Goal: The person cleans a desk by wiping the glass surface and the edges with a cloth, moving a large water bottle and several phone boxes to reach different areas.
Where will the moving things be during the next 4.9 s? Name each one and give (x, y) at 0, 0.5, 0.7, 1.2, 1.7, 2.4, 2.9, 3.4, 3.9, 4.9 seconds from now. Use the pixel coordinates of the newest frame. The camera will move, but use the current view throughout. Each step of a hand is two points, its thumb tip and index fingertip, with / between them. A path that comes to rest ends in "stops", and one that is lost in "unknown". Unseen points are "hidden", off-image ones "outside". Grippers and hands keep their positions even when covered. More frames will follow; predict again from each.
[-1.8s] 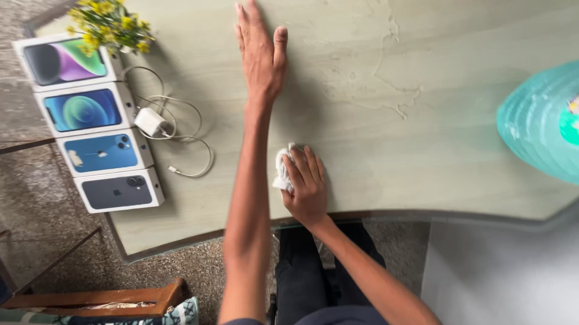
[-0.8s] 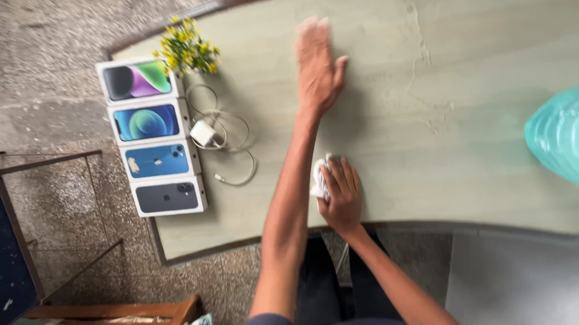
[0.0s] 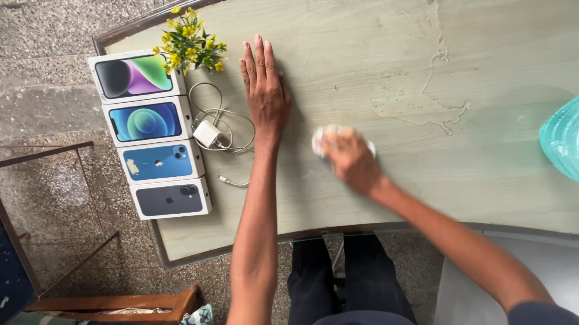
white cloth: (327, 141) (307, 31) (303, 94) outside outside outside outside outside outside outside
left hand: (273, 76)/(266, 43) (265, 78)/(257, 44) (266, 74)/(257, 39) (273, 71)/(264, 39) (274, 72)/(263, 38) (273, 72)/(260, 39) (267, 71)/(260, 35) outside outside outside
right hand: (324, 151)/(320, 142) (309, 6)/(315, 16) (306, 100)/(300, 87) outside outside outside outside outside outside outside

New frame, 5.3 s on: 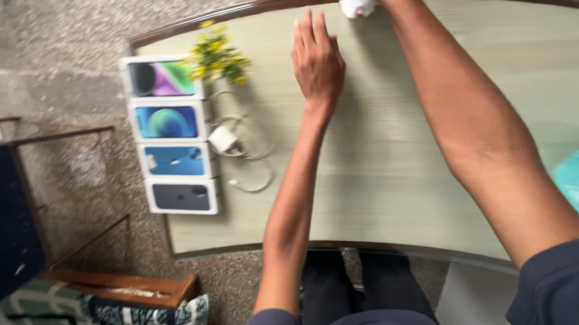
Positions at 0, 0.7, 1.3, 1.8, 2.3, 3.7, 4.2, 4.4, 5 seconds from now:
white cloth: (358, 8) (218, 26) (197, 16) (351, 2) (256, 23) (289, 16) (334, 24) (337, 54) (308, 221)
left hand: (331, 37)/(318, 14) (295, 57)/(274, 37) (296, 51)/(269, 25) (302, 57)/(274, 31) (302, 61)/(279, 35) (305, 59)/(288, 33) (294, 63)/(288, 32) (296, 66)/(290, 35) (301, 73)/(303, 72)
right hand: (358, 33)/(352, 20) (200, 34)/(193, 25) (183, 26)/(167, 26) (332, 10)/outside (239, 22)/(222, 9) (279, 15)/(269, 5) (321, 37)/(307, 15) (328, 70)/(312, 52) (315, 229)/(306, 211)

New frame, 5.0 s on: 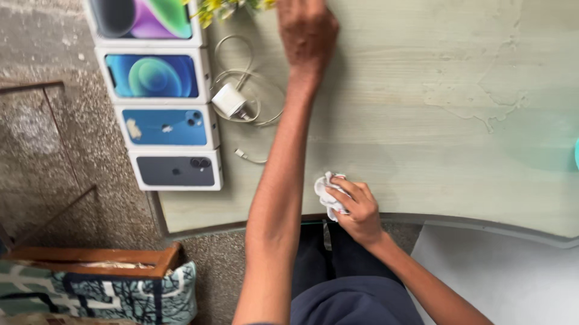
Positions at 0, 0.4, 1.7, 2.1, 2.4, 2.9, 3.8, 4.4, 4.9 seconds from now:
white cloth: (331, 193) (339, 92) (333, 199) (371, 219) (424, 219) (354, 221) (297, 226) (195, 233) (150, 233)
left hand: (319, 12)/(322, 11) (310, 133)/(312, 108) (296, 165)/(309, 157) (298, 167)/(309, 161) (298, 164)/(308, 161) (303, 176)/(315, 168) (183, 223)/(195, 214) (147, 226)/(144, 217) (135, 219)/(140, 205)
right hand: (339, 200)/(330, 182) (341, 103)/(346, 79) (333, 207)/(343, 191) (363, 228)/(378, 213) (424, 221)/(438, 212) (348, 231)/(354, 214) (304, 237)/(297, 230) (207, 237)/(193, 234) (162, 237)/(146, 232)

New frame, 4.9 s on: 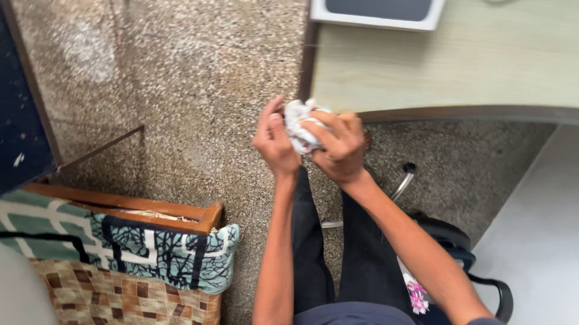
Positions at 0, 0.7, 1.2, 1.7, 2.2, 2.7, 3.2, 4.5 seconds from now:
white cloth: (303, 125) (287, 84) (295, 112) (304, 78) (310, 63) (303, 85) (304, 52) (277, 110)
left hand: (274, 115)/(278, 98) (259, 100)/(256, 79) (284, 119)/(282, 101) (289, 73)/(293, 63) (294, 49)/(299, 46) (293, 69)/(306, 61) (299, 40)/(314, 35) (270, 108)/(286, 102)
right hand: (314, 137)/(304, 120) (279, 94)/(284, 75) (286, 121)/(288, 104) (291, 112)/(304, 75) (307, 90)/(308, 62) (291, 107)/(292, 79) (283, 67)/(290, 41) (272, 116)/(272, 91)

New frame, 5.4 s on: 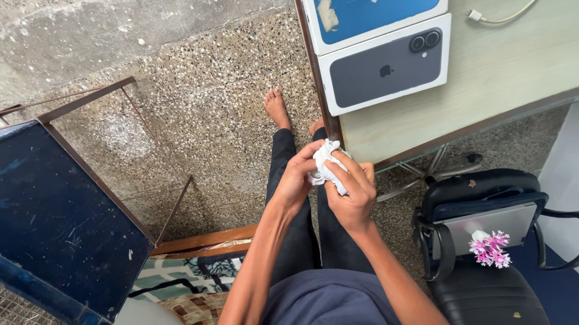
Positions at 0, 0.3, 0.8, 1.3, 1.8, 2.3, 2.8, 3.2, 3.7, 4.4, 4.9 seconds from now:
white cloth: (327, 164) (330, 173) (422, 155) (382, 139) (533, 57) (487, 56) (472, 51) (489, 52) (485, 107) outside outside
phone box with dark gray phone picture: (385, 70) (385, 70) (385, 70) (385, 70) (387, 64) (416, 46) (386, 92) (402, 149) (401, 164) (533, 119) outside
phone box with blue phone picture and torn sticker: (375, 16) (375, 16) (375, 16) (375, 16) (375, 16) (375, 16) (382, 19) (397, 93) (402, 113) (553, 44) outside
phone box with blue-green screen picture: hidden hidden hidden outside outside outside outside (385, 30) (386, 64) (542, 5) outside
left hand: (320, 159)/(328, 142) (321, 171)/(329, 158) (423, 198)/(402, 156) (370, 140)/(371, 125) (355, 73)/(301, 42) outside outside (418, 80)/(393, 24) (420, 107)/(398, 56) (563, 48)/outside outside
right hand: (329, 177)/(327, 161) (333, 184)/(328, 170) (429, 164)/(435, 144) (388, 140)/(389, 123) (544, 88)/(559, 54) (495, 63)/(511, 44) (477, 55)/(494, 37) (501, 61)/(518, 41) (499, 123)/(511, 107) outside outside

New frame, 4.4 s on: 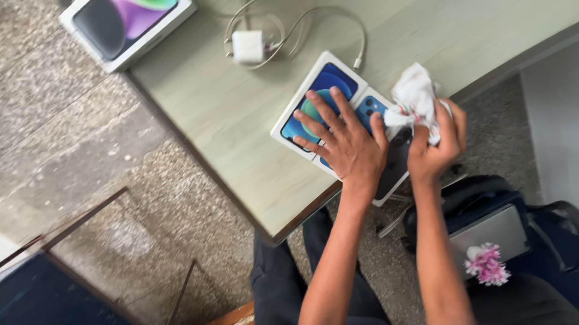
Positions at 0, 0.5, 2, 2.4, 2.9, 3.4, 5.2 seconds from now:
white cloth: (416, 101) outside hidden (199, 114) (351, 116) outside hidden
phone box with dark gray phone picture: (395, 164) (480, 57) hidden hidden outside outside hidden
phone box with blue phone picture and torn sticker: (369, 114) (433, 14) hidden (439, 5) (439, 5) (439, 5) hidden
phone box with blue-green screen picture: (318, 108) (381, 16) outside outside outside outside hidden
left hand: (380, 113)/(337, 87) (456, 15)/outside outside (203, 120)/(179, 103) (345, 118)/(333, 84) outside (133, 57)/(119, 33)
right hand: (425, 121)/(436, 102) outside unknown

